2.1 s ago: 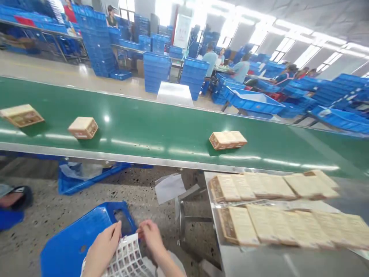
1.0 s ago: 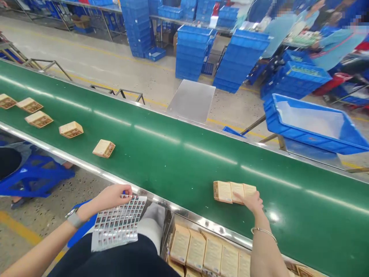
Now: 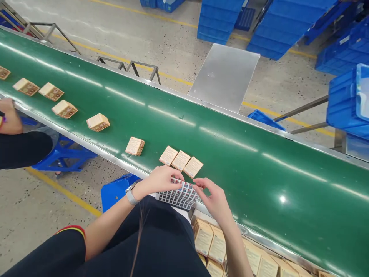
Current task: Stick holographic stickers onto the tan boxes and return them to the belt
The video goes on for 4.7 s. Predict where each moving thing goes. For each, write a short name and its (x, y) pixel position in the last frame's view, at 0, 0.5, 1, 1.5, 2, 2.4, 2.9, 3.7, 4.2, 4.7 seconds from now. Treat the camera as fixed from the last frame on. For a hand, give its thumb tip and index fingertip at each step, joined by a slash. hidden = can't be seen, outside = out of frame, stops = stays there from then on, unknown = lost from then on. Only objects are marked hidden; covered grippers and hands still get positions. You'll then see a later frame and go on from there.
holographic sticker sheet: (179, 195) (182, 211) (192, 207) (199, 210) (218, 217) (218, 214) (219, 221) (226, 221) (231, 219) (235, 222)
left hand: (180, 185)/(183, 184) (186, 203)/(184, 205) (203, 210)/(200, 208) (212, 213)/(208, 212) (216, 211)/(214, 212) (216, 208)/(215, 209) (215, 213)/(225, 203) (218, 213)/(220, 211) (228, 212)/(227, 210) (228, 214)/(227, 213)
right hand: (195, 185)/(192, 184) (211, 204)/(209, 205) (232, 192)/(229, 194) (239, 194)/(241, 197) (226, 215)/(224, 209) (228, 213)/(225, 213) (255, 201)/(251, 204) (245, 211)/(245, 207) (239, 219)/(236, 219) (270, 212)/(267, 214)

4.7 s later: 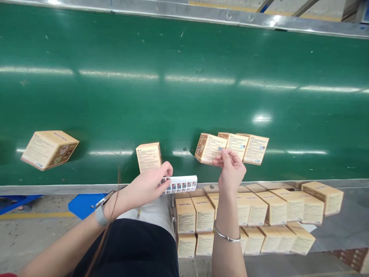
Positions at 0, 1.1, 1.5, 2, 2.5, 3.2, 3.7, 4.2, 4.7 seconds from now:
holographic sticker sheet: (179, 185) (161, 188) (160, 192) (154, 194) (162, 192) (160, 193) (139, 184) stops
left hand: (168, 180)/(167, 180) (158, 184)/(158, 188) (157, 186)/(160, 191) (159, 184)/(158, 192) (151, 185)/(149, 193) (148, 188)/(150, 193) (139, 179)/(138, 182) (130, 175)/(130, 180) (135, 173)/(135, 180)
right hand: (222, 149)/(222, 152) (171, 184)/(166, 180) (166, 185)/(166, 190) (170, 190)/(162, 191) (211, 156)/(209, 159) (228, 155)/(241, 155) (151, 177)/(147, 175) (154, 169)/(153, 163) (170, 165)/(167, 157)

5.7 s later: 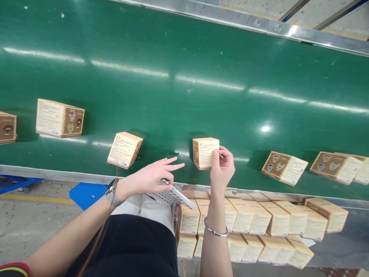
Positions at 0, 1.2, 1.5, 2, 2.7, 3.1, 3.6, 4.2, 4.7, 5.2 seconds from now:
holographic sticker sheet: (172, 197) (145, 183) (144, 183) (150, 182) (140, 181) (142, 176) (137, 179) (135, 180) (120, 177) (121, 182)
tan box: (206, 153) (235, 159) stops
tan box: (125, 150) (125, 150) (159, 155) (167, 154) (143, 155) stops
tan box: (60, 119) (60, 119) (60, 119) (60, 119) (60, 119) (60, 119) (124, 130) (139, 125) (67, 117) (67, 117)
tan box: (7, 128) (7, 128) (7, 128) (7, 128) (7, 128) (7, 128) (7, 128) (7, 128) (7, 128) (72, 139)
left hand: (171, 186)/(166, 193) (140, 171)/(145, 177) (135, 174)/(140, 180) (141, 173)/(145, 180) (139, 168)/(137, 173) (132, 162)/(130, 168) (130, 166)/(126, 173) (127, 168)/(125, 175) (116, 162)/(124, 168) (117, 172)/(123, 171)
right hand: (215, 152)/(215, 154) (162, 166)/(163, 168) (172, 155)/(172, 158) (182, 154)/(186, 157) (144, 168)/(140, 166) (150, 157)/(149, 158) (160, 134)/(164, 137) (170, 128)/(178, 129) (118, 164)/(114, 161) (129, 143)/(134, 141)

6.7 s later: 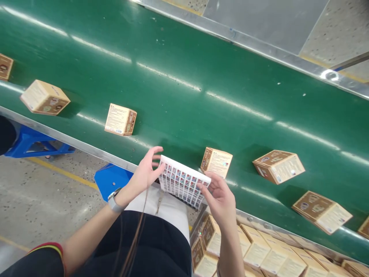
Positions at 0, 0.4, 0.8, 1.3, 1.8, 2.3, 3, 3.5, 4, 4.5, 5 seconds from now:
holographic sticker sheet: (183, 182) (179, 188) (175, 186) (169, 185) (160, 189) (163, 180) (156, 175) (157, 176) (163, 181) (154, 172) (135, 171)
tan box: (121, 120) (121, 120) (121, 120) (121, 120) (121, 120) (121, 120) (171, 139) (173, 139) (146, 155) stops
tan box: (45, 98) (45, 98) (45, 98) (45, 98) (45, 98) (45, 98) (45, 98) (45, 98) (45, 98) (45, 98) (92, 118)
left hand: (166, 163)/(165, 152) (185, 176)/(185, 178) (179, 173)/(179, 178) (175, 173)/(174, 179) (173, 171)/(172, 177) (172, 168)/(169, 175) (172, 177)/(165, 183) (175, 181)/(169, 187) (171, 173)/(170, 175) (157, 167)/(157, 172) (135, 168)/(132, 173)
right hand: (200, 184)/(203, 174) (192, 180)/(191, 180) (186, 175)/(186, 179) (184, 175)/(182, 176) (181, 171)/(178, 175) (180, 168)/(175, 169) (194, 148)/(194, 152) (197, 149)/(202, 150) (174, 173)/(174, 168) (162, 165)/(159, 167) (150, 130)/(158, 118)

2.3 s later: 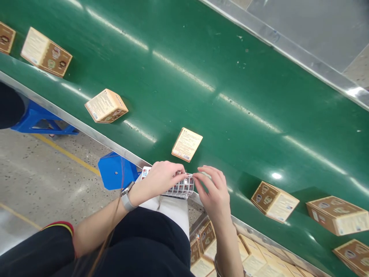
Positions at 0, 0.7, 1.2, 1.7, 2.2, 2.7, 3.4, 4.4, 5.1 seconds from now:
holographic sticker sheet: (178, 185) (167, 177) (168, 178) (177, 186) (168, 175) (148, 170) (146, 171) (151, 180) (151, 167)
tan box: (187, 145) (202, 153) (207, 155) (195, 178) stops
tan box: (106, 106) (106, 106) (106, 106) (106, 106) (106, 106) (143, 126) (154, 136) (204, 181) (204, 181)
left hand: (187, 174)/(182, 180) (184, 182)/(176, 187) (186, 186)/(179, 191) (186, 180)/(183, 181) (171, 171)/(170, 175) (147, 167)/(144, 171) (160, 176)/(156, 180) (159, 168)/(159, 168) (148, 159)/(148, 164)
right hand: (197, 177)/(191, 177) (212, 157)/(209, 160) (214, 158)/(219, 160) (190, 181)/(190, 175) (178, 171)/(175, 172) (170, 132)/(178, 119) (174, 138)/(174, 140) (165, 164)/(159, 161) (162, 152)/(162, 153)

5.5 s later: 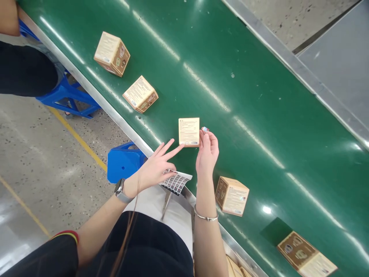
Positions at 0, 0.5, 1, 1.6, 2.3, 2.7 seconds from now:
holographic sticker sheet: (176, 182) (179, 181) (185, 188) (180, 194) (168, 178) (172, 182)
tan box: (189, 132) (192, 143) (200, 152) (207, 164) stops
tan box: (141, 94) (141, 94) (141, 94) (141, 94) (141, 94) (169, 135)
left hand: (176, 172)/(173, 175) (183, 170)/(179, 176) (190, 178)/(185, 184) (186, 175)/(185, 176) (169, 163)/(165, 169) (174, 169)/(170, 174)
right hand: (207, 135)/(206, 133) (205, 136)/(205, 140) (209, 144)/(212, 147) (197, 180)/(190, 175) (189, 161)/(188, 154) (192, 139)/(192, 140)

